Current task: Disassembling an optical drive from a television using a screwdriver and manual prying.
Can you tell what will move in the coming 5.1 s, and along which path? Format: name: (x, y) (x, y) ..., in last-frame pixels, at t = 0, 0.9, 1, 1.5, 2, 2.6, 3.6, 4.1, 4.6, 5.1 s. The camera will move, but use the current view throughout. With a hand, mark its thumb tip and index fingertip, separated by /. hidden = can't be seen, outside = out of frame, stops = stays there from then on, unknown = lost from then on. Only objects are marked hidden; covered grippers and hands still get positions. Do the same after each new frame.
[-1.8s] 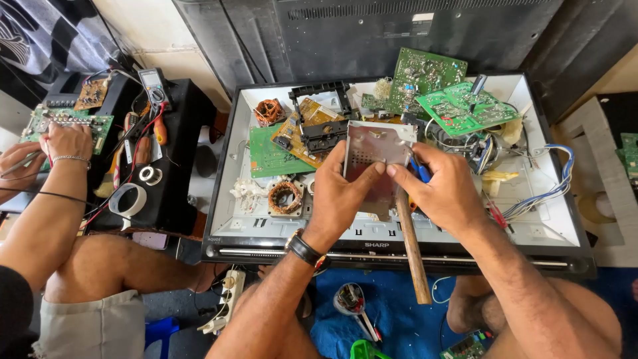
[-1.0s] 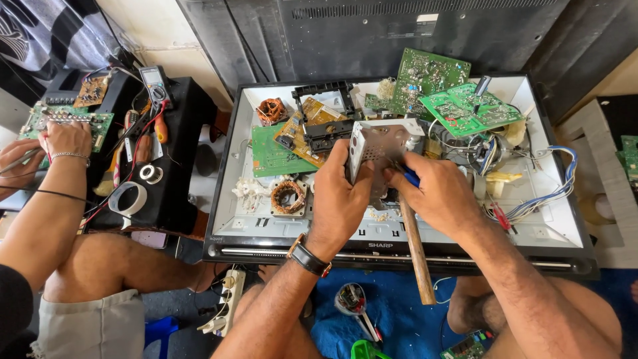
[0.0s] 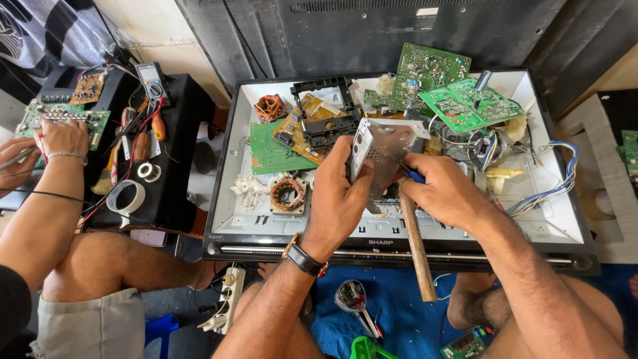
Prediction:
perforated silver metal cover: (385, 154) (384, 155) (386, 157) (386, 158) (386, 158) (356, 160) (343, 153) (279, 164) (294, 165) (367, 191)
blue-handled cutting pliers: (411, 174) (409, 178) (412, 178) (416, 179) (406, 180) (420, 177) (434, 162) (437, 161) (438, 159) (457, 188)
left hand: (366, 164)/(368, 149) (393, 169)/(370, 155) (383, 167)/(369, 158) (381, 172)/(370, 155) (372, 171)/(367, 158) (351, 156)/(346, 143) (301, 124)/(310, 124) (261, 142)/(315, 149) (295, 137)/(336, 161) (358, 160)/(377, 188)
right hand: (404, 181)/(394, 174) (403, 187)/(392, 181) (404, 182)/(390, 177) (403, 186)/(395, 181) (399, 189)/(388, 184) (411, 185)/(394, 162) (426, 165)/(436, 153) (432, 169)/(440, 148) (429, 168)/(438, 141) (401, 203)/(375, 148)

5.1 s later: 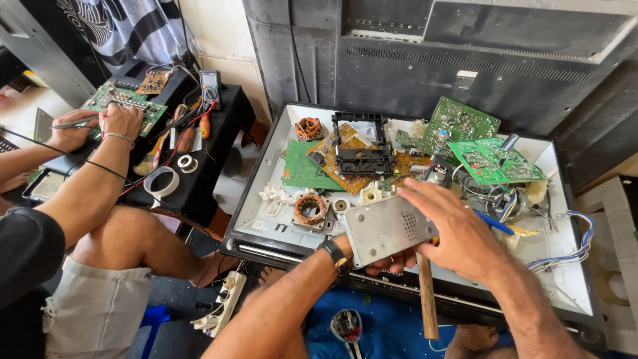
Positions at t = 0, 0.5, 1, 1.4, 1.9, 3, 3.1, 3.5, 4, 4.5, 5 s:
perforated silver metal cover: (389, 227) (414, 201) (462, 137) (516, 128) (501, 136) (461, 166) (456, 168) (447, 170) (443, 166) (439, 182) (440, 170)
black plastic optical drive frame: (361, 147) (361, 147) (357, 149) (357, 150) (368, 120) (395, 143) (403, 147) (423, 155) (431, 162) (397, 175) (363, 160)
left hand: (386, 196)/(399, 226) (380, 186)/(389, 198) (342, 159)/(328, 158) (332, 160)/(326, 165) (321, 144)/(328, 143) (331, 149)/(336, 146) (335, 150)/(340, 146) (350, 154)/(351, 148) (365, 161)/(363, 156) (351, 157)/(354, 165) (352, 168)/(363, 179)
right hand: (420, 245)/(403, 188) (437, 240)/(436, 178) (521, 160)/(463, 140) (587, 164)/(490, 136) (547, 168)/(470, 133) (462, 203)/(447, 183) (459, 204)/(442, 183) (451, 207)/(436, 186) (445, 207)/(437, 188) (427, 214)/(424, 192) (444, 211)/(439, 179)

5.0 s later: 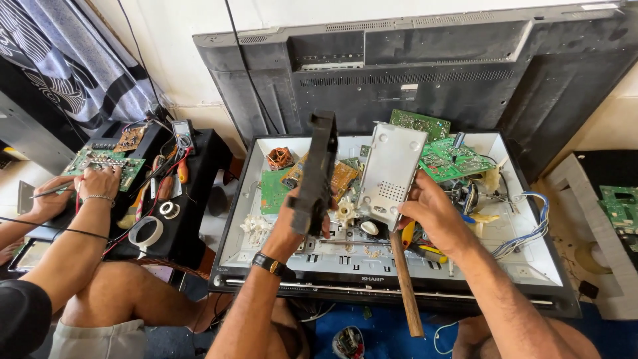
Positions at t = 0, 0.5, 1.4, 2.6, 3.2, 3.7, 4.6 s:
perforated silver metal cover: (391, 175) (399, 170) (399, 171) (393, 176) (373, 194) (378, 197) (385, 188)
black plastic optical drive frame: (317, 175) (312, 170) (310, 151) (313, 182) (337, 204) (345, 204) (352, 192)
left hand: (316, 184)/(328, 193) (320, 185)/(338, 199) (306, 179)/(294, 165) (291, 177)/(296, 179) (327, 178)/(331, 186) (327, 179)/(337, 173) (307, 183)/(316, 177)
right hand: (399, 209)/(393, 182) (423, 198)/(409, 170) (420, 196)/(410, 177) (400, 211)/(397, 180) (372, 221)/(376, 191) (377, 216)/(382, 198) (391, 205)/(391, 188)

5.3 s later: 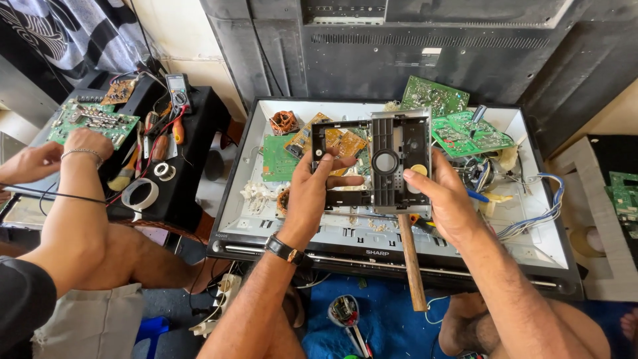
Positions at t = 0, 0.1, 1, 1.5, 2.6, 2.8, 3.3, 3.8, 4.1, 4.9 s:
perforated silver metal cover: (403, 163) (403, 163) (405, 160) (403, 163) (411, 161) (410, 160) (412, 157) (431, 149) (415, 150) (411, 151)
black plastic optical drive frame: (371, 164) (372, 164) (372, 161) (371, 163) (372, 164) (372, 163) (382, 150) (397, 134) (380, 141) (375, 143)
left hand: (323, 157)/(334, 153) (325, 157)/(335, 153) (325, 155)/(335, 153) (325, 155)/(336, 154) (329, 152)/(333, 148) (325, 151)/(332, 150) (319, 146)/(330, 144) (356, 162)/(379, 155) (374, 172)/(385, 160) (375, 176)/(381, 159)
right hand: (403, 174)/(407, 150) (402, 176)/(408, 151) (409, 167)/(408, 149) (409, 170)/(405, 152) (409, 179)/(408, 146) (408, 180)/(407, 148) (425, 161)/(421, 147) (438, 156)/(435, 143) (420, 161)/(421, 141) (416, 164)/(412, 146)

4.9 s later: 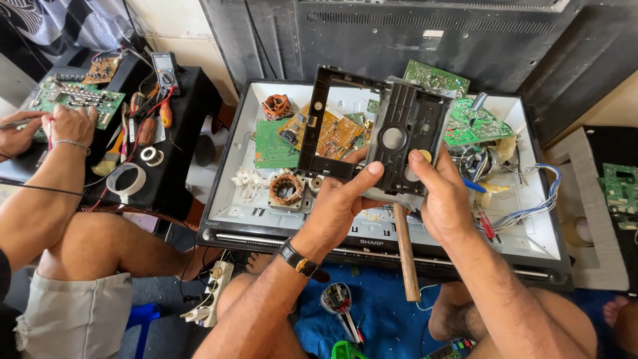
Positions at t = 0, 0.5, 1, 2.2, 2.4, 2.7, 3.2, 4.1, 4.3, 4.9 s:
perforated silver metal cover: (413, 142) (409, 143) (413, 145) (396, 141) (389, 137) (361, 134) (365, 137) (361, 136) (338, 133) (315, 119)
black plastic optical drive frame: (374, 132) (370, 133) (374, 134) (358, 132) (350, 130) (324, 129) (325, 130) (321, 130) (297, 128) (272, 118)
small red-handled screwdriver: (484, 223) (484, 223) (484, 223) (484, 223) (484, 223) (484, 223) (484, 223) (492, 223) (512, 206) (423, 174)
left hand: (375, 167)/(379, 149) (380, 172)/(376, 151) (390, 178)/(381, 151) (366, 169)/(366, 146) (357, 168)/(357, 148) (333, 165)/(342, 144) (337, 170)/(343, 143) (333, 168)/(338, 146) (310, 163)/(317, 141) (287, 152)/(293, 127)
right hand: (417, 155)/(413, 136) (414, 155)/(410, 140) (415, 158)/(417, 137) (411, 151)/(408, 134) (413, 153)/(404, 139) (471, 154)/(465, 144) (514, 190)/(513, 190) (490, 233)/(503, 235) (508, 217)/(512, 216) (422, 177)/(422, 173)

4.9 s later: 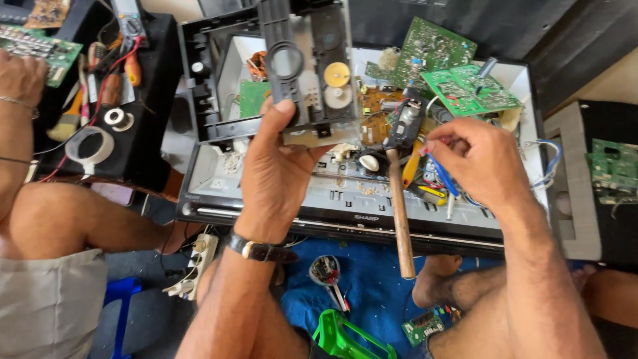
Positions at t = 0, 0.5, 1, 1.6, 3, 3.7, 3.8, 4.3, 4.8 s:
perforated silver metal cover: (319, 72) (335, 73) (350, 77) (346, 78) (352, 85) (361, 88) stops
black plastic optical drive frame: (266, 68) (283, 71) (305, 73) (301, 73) (310, 79) (318, 81) stops
small red-handled screwdriver: (434, 146) (590, 107) (607, 124) (615, 108) (425, 121) (590, 99) (587, 100) (576, 102) (574, 106)
bright green circuit board with upright capacitor: (471, 92) (471, 92) (471, 92) (471, 92) (439, 96) (451, 92) stops
left hand: (284, 111)/(291, 82) (298, 113)/(304, 108) (315, 113)/(326, 104) (312, 113)/(320, 107) (318, 115)/(329, 109) (325, 119)/(333, 115) stops
right hand: (432, 149)/(431, 144) (598, 101)/(606, 103) (605, 116)/(613, 120) (611, 106)/(620, 101) (412, 119)/(415, 118) (594, 102)/(596, 101) (592, 102)/(590, 102) (584, 104)/(581, 106) (582, 106)/(579, 108)

